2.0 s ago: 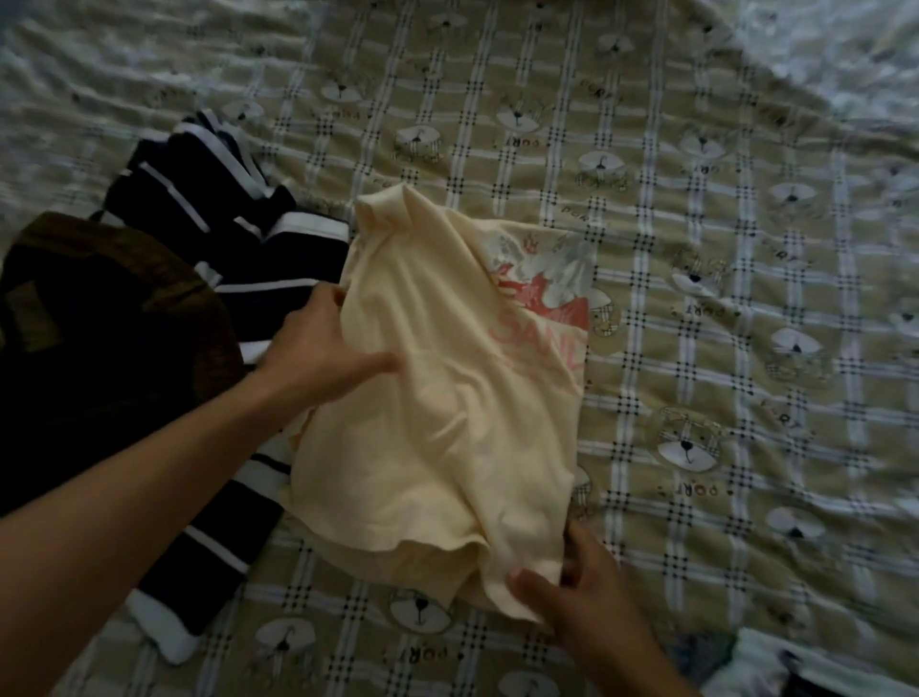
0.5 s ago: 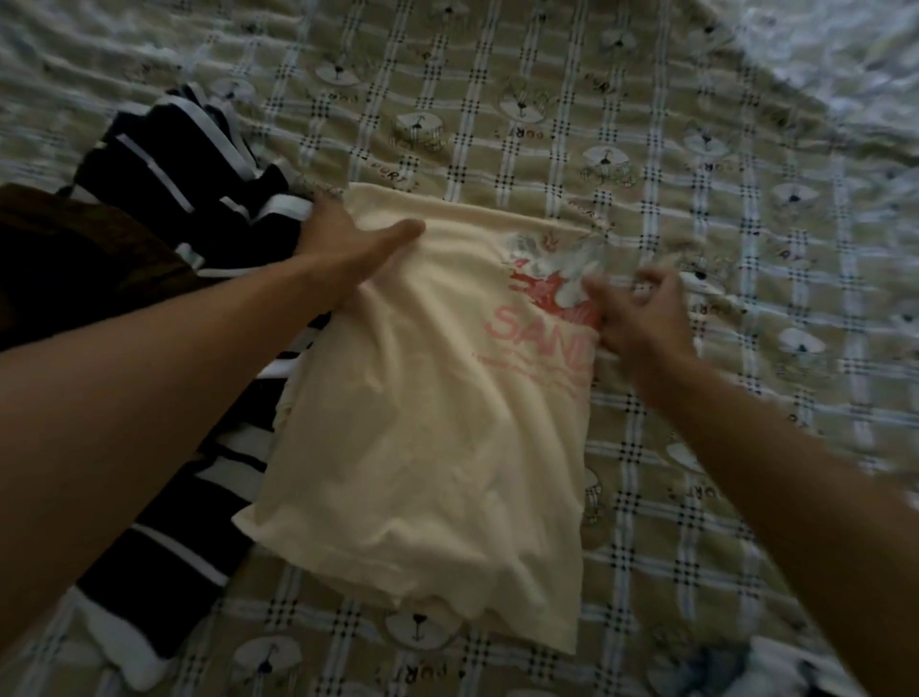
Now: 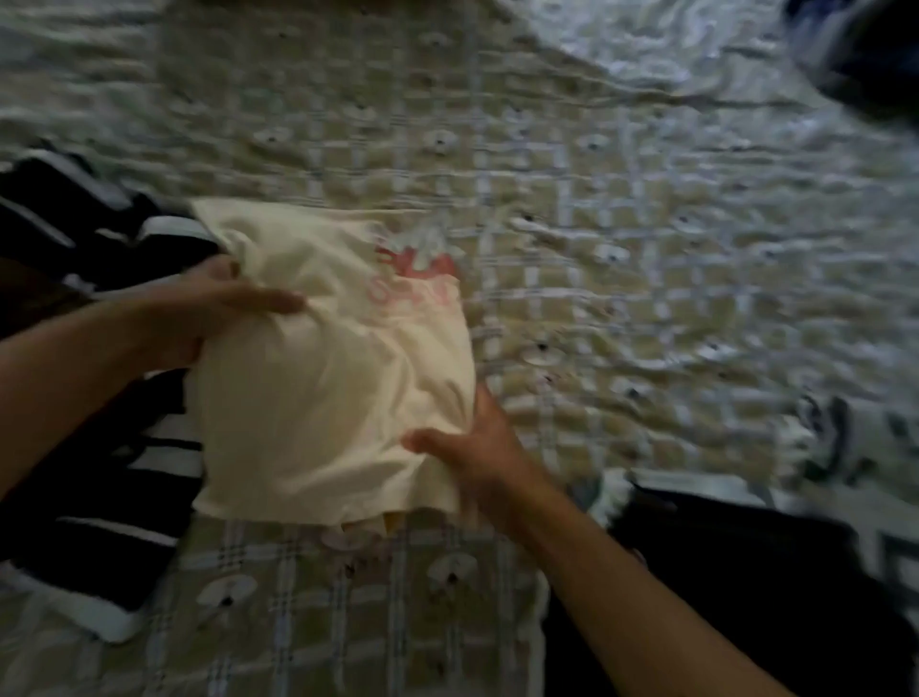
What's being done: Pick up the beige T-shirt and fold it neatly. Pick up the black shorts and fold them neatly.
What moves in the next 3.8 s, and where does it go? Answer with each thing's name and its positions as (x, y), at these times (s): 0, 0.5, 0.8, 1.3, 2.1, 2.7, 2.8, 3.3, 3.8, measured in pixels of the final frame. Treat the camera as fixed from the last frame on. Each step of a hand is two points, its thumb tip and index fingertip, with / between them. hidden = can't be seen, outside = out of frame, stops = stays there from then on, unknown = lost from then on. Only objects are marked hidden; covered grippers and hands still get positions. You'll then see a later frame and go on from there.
beige T-shirt with red print: (333, 366) outside outside outside outside stops
black shorts with brown waistband: (32, 302) (32, 302) (32, 302) (32, 302) (32, 302) (32, 302) outside hidden hidden
right hand: (400, 442)/(436, 378) outside outside outside (709, 510)/(787, 417) (40, 591)/(119, 470) (24, 596)/(110, 478) unknown

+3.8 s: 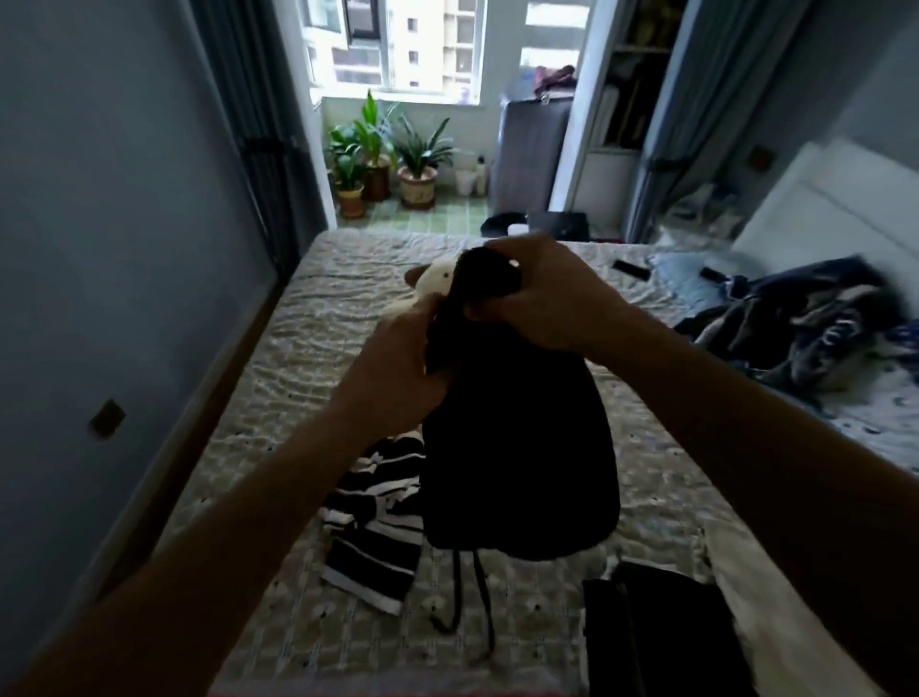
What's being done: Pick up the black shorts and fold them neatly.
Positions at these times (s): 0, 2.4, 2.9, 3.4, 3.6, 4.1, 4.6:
black shorts with brown waistband: (517, 431) hidden (659, 475) (460, 219) (513, 240) (464, 397) (435, 368)

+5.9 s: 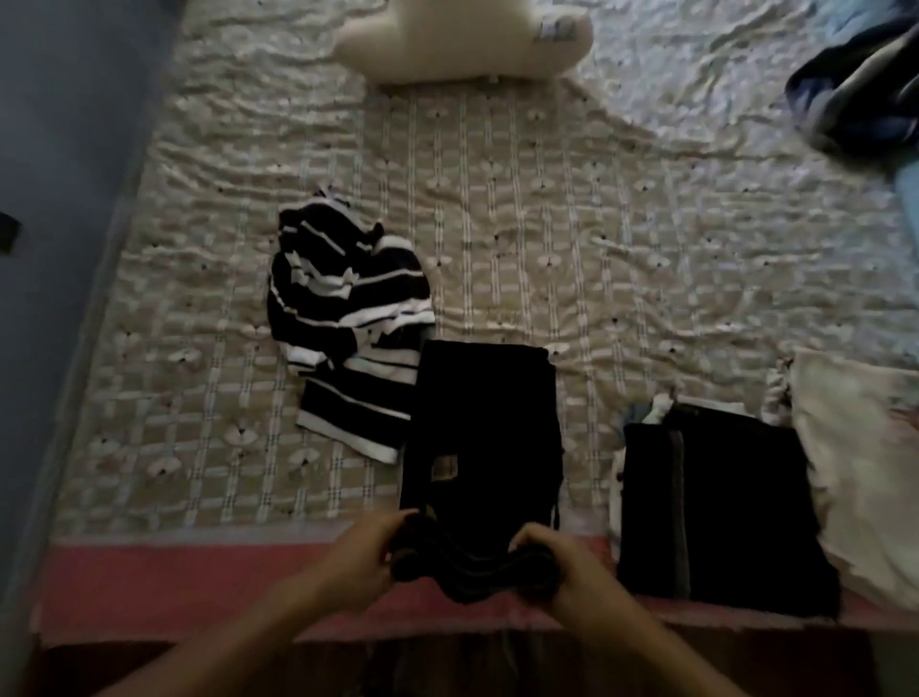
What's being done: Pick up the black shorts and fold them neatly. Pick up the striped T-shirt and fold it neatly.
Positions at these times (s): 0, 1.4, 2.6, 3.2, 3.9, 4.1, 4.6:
black shorts with brown waistband: (482, 467) (340, 447) (180, 527) (180, 527) (180, 527) (180, 527) hidden
black and white striped T-shirt: (352, 323) (352, 323) (366, 315) (342, 384) (444, 431) (451, 288) hidden
left hand: (425, 548)/(432, 544) (296, 452)/(294, 423) (274, 450)/(257, 416) (330, 429)/(320, 387) unknown
right hand: (514, 587)/(509, 567) (366, 436)/(369, 387) (345, 338)/(343, 314) (373, 441)/(359, 409) (147, 198)/(304, 276) unknown

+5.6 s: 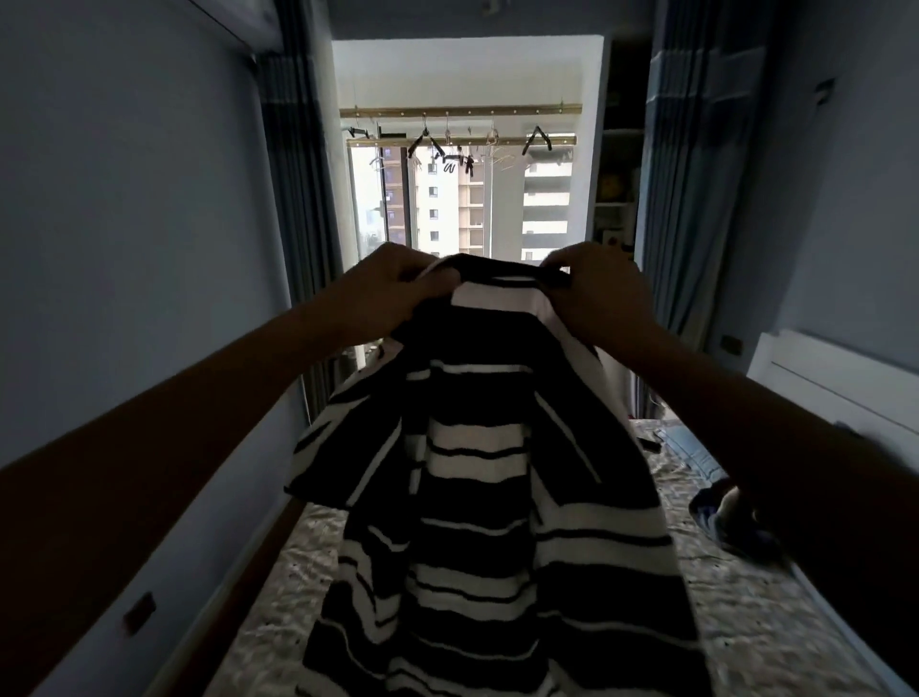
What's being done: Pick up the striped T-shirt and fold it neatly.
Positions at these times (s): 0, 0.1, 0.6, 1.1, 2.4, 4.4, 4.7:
black and white striped T-shirt: (485, 481) (516, 490) (613, 480) (521, 482) (459, 484) (480, 570) (464, 623)
left hand: (456, 274)/(428, 315) (467, 279)/(459, 337) (570, 336)/(584, 329) (564, 268)/(551, 292) (365, 324)/(349, 327) (319, 426)/(290, 419) (376, 481)/(360, 485)
right hand: (537, 277)/(534, 278) (540, 265)/(522, 270) (598, 256)/(597, 273) (548, 363)/(543, 338) (591, 364)/(578, 315) unknown

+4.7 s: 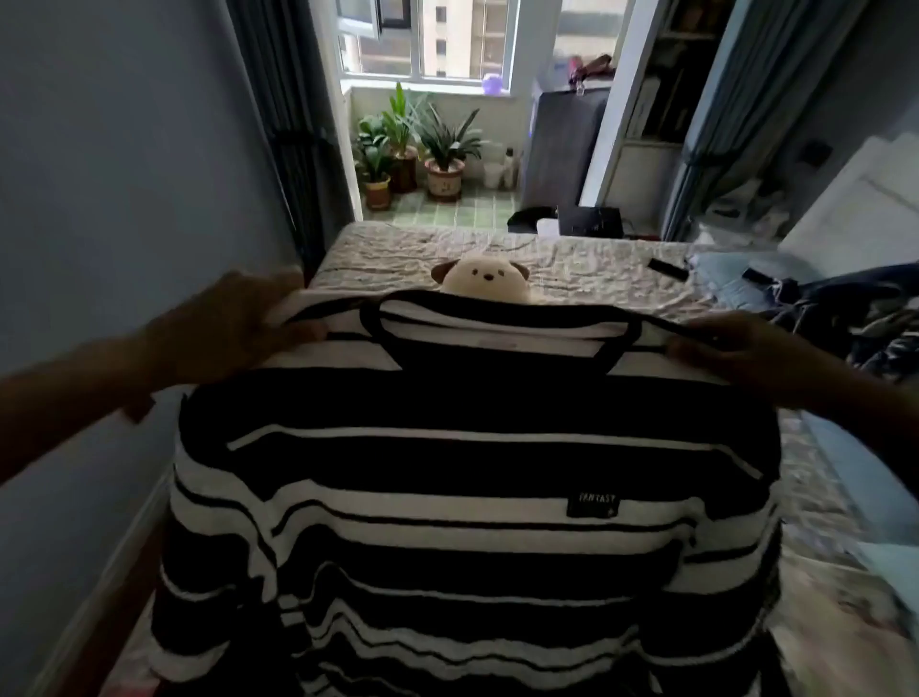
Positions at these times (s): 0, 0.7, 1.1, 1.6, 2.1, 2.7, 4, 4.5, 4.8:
black and white striped T-shirt: (474, 525) (445, 554) (454, 545) (463, 545) (449, 551) (453, 564) (430, 549) (432, 548) (447, 552)
left hand: (329, 316)/(308, 318) (465, 487)/(455, 462) (536, 505)/(531, 476) (556, 519)/(546, 488) (564, 566)/(550, 526) (479, 566)/(480, 546) (281, 497)/(267, 483) (394, 479)/(397, 471) (405, 517)/(395, 487)
right hand: (664, 335)/(646, 352) (547, 471)/(565, 472) (599, 514)/(599, 519) (613, 525)/(612, 513) (564, 479)/(564, 465) (494, 510)/(507, 484) (347, 529)/(363, 497) (433, 520)/(446, 492) (475, 499)/(486, 473)

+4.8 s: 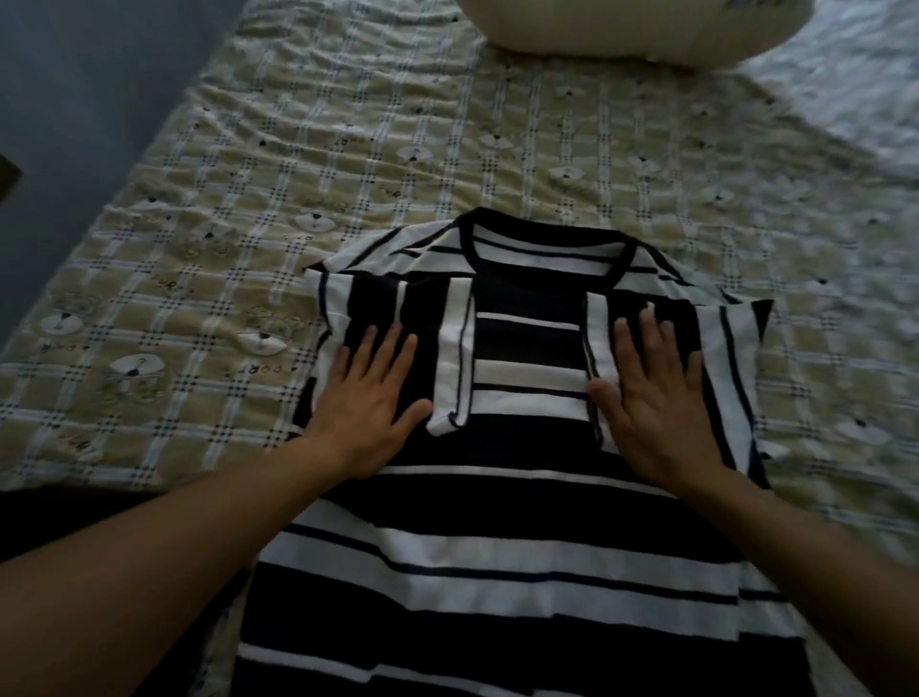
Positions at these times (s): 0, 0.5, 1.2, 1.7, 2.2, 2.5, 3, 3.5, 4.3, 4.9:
black and white striped T-shirt: (524, 481) (520, 472) (532, 460) (535, 625) (529, 618) (533, 602) (514, 596) (524, 596) (391, 611) (377, 619)
left hand: (432, 400)/(413, 335) (443, 320)/(415, 209) unknown
right hand: (599, 378)/(619, 324) (635, 339)/(668, 237) (734, 201)/(721, 176) outside (727, 458)/(745, 407) (776, 437)/(779, 448) (777, 532)/(759, 506) (772, 520)/(769, 472) (402, 562)/(424, 468) outside/(475, 692)

